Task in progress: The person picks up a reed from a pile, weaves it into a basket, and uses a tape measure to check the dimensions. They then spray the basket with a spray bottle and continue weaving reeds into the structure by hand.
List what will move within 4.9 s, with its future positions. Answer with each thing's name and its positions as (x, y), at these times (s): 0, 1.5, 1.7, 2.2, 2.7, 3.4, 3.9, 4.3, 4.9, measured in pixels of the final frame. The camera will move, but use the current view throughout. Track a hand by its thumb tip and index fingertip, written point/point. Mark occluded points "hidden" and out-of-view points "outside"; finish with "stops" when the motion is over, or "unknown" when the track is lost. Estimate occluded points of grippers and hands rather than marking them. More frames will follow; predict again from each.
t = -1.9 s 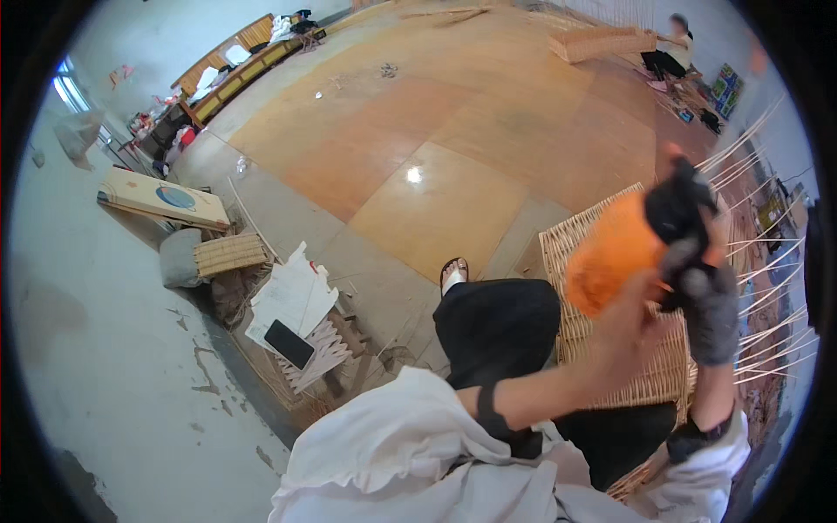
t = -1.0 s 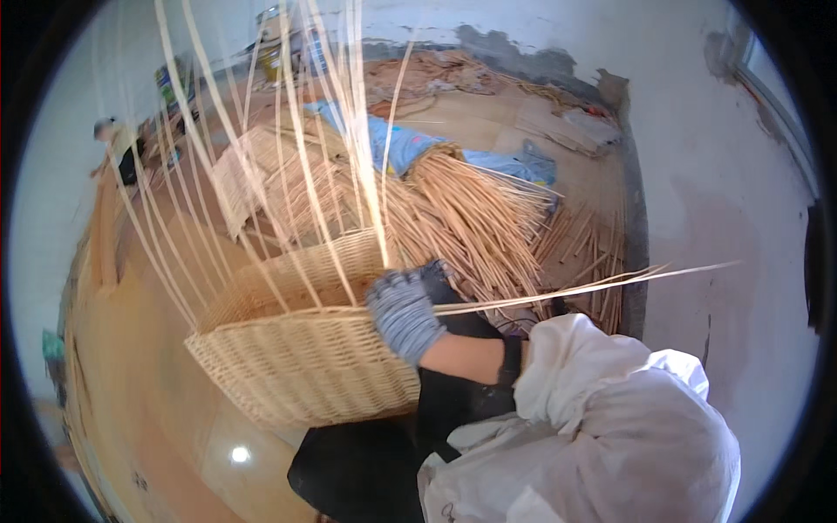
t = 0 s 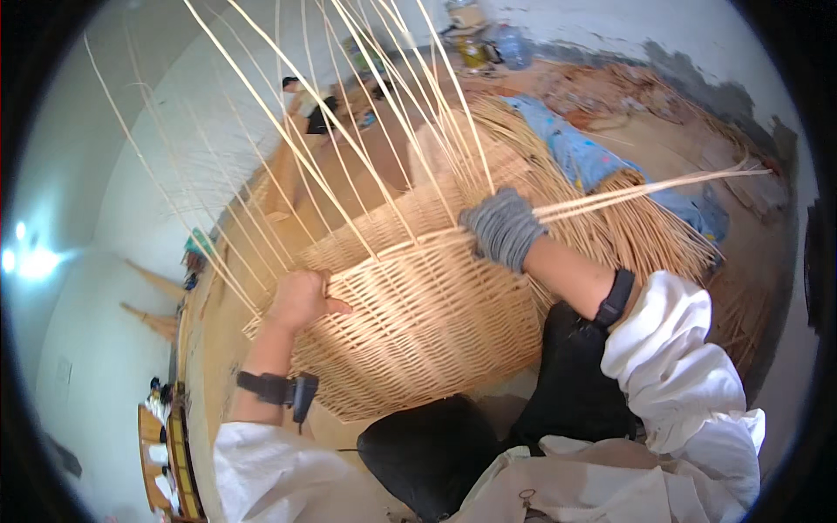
rectangular wicker basket: (399, 307) (351, 377) (351, 375) (350, 374) (352, 376) (345, 377) (350, 376) (354, 367) (374, 353)
left hand: (347, 314)/(321, 294) (373, 362)/(362, 342) (368, 359)/(361, 346) (370, 354)/(363, 342) (360, 370)/(356, 360) (307, 322)/(310, 309) (342, 318)/(345, 308) (344, 330)/(355, 317) (382, 326)/(390, 324)
right hand: (480, 241)/(478, 230) (374, 212)/(378, 188) (266, 230)/(217, 210) (457, 175)/(451, 168) (390, 321)/(382, 283) (370, 329)/(387, 288) (375, 331)/(386, 294) (295, 109)/(292, 108) (457, 233)/(459, 226)

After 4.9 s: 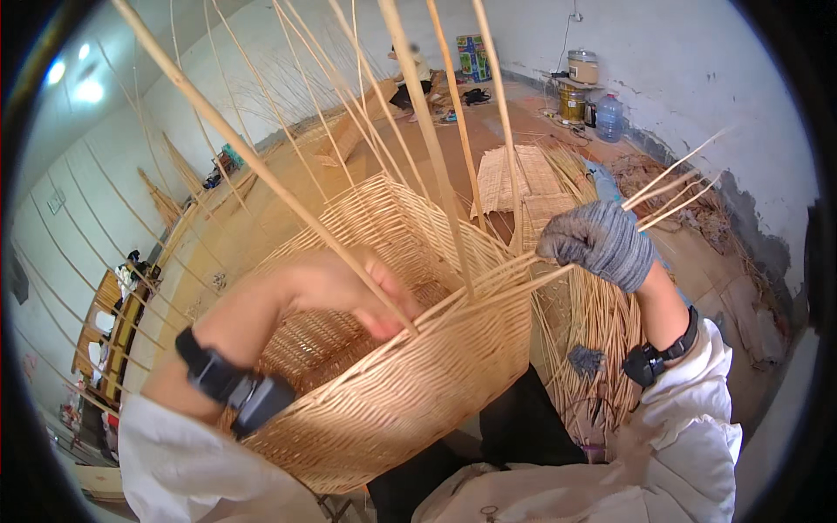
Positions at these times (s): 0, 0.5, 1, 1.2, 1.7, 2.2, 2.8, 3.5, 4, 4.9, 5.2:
rectangular wicker basket: (390, 333) (425, 337) (381, 367) (373, 368) (371, 370) (368, 369) (373, 359) (381, 388) (372, 395) (380, 395) (374, 394)
left hand: (422, 308)/(425, 309) (472, 319)/(481, 326) (428, 328)/(443, 319) (424, 331)/(427, 310) (422, 308)/(415, 322) (421, 304)/(421, 312) (428, 317)/(418, 313) (380, 371)/(363, 354) (370, 363)/(358, 361) (347, 310)/(348, 303) (379, 280)/(378, 287)
right hand: (547, 248)/(547, 243) (538, 248)/(537, 238) (492, 266)/(510, 265) (485, 262)/(498, 259) (482, 264)/(510, 260) (499, 265)/(492, 279) (406, 256)/(394, 194) (433, 325)/(432, 271) (411, 332)/(430, 283) (410, 340)/(432, 293) (414, 348)/(431, 297)

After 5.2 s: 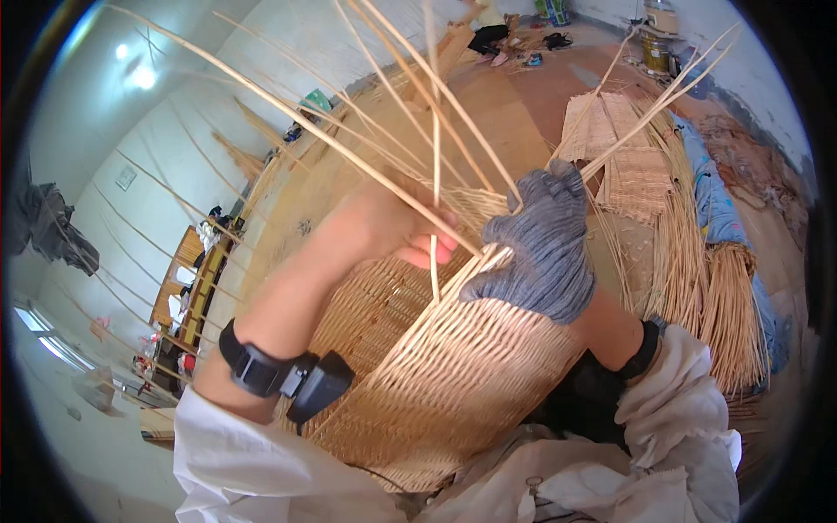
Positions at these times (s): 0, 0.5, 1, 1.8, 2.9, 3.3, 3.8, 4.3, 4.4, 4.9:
rectangular wicker basket: (432, 337) (432, 330) (456, 313) (474, 303) (459, 274) (456, 271) (443, 265) (440, 272) (447, 268) (454, 264)
left hand: (445, 220)/(445, 227) (466, 98)/(448, 55) (518, 229)/(527, 206) (525, 245)/(538, 212) (376, 283)/(359, 265) (386, 280)/(372, 274) (377, 308)/(344, 294) (537, 289)/(553, 243) (536, 288)/(548, 253) (514, 270)/(521, 245)
right hand: (477, 293)/(500, 240) (489, 315)/(512, 256) (561, 180)/(583, 182) (606, 200)/(593, 182) (552, 234)/(588, 201) (557, 224)/(580, 175) (565, 232)/(589, 178) (577, 292)/(572, 244) (605, 256)/(600, 235) (591, 249)/(574, 232)

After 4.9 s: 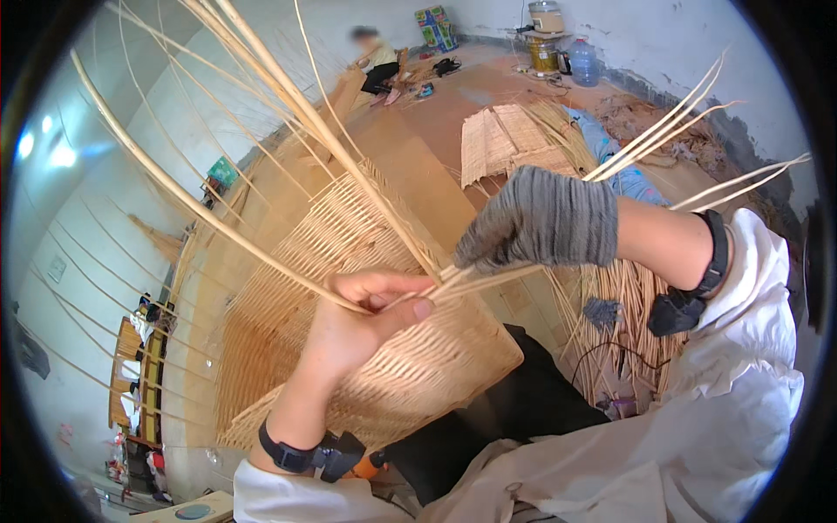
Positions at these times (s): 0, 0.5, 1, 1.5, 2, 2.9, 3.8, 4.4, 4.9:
rectangular wicker basket: (366, 320) (370, 328) (398, 323) (401, 316) (402, 302) (324, 311) (309, 297) (307, 309) (316, 296)
left hand: (425, 311)/(426, 286) (419, 287)/(410, 281) (399, 261)/(390, 259) (399, 270)/(389, 263) (404, 256)/(393, 253) (433, 267)/(417, 263) (457, 254)/(439, 263) (468, 255)/(451, 271) (446, 285)/(420, 222)
right hand: (495, 271)/(474, 259) (459, 263)/(445, 253) (500, 269)/(489, 255) (481, 266)/(473, 246) (475, 230)/(463, 230) (491, 256)/(466, 255) (437, 222)/(436, 220) (336, 82)/(287, 18) (424, 175)/(410, 166)

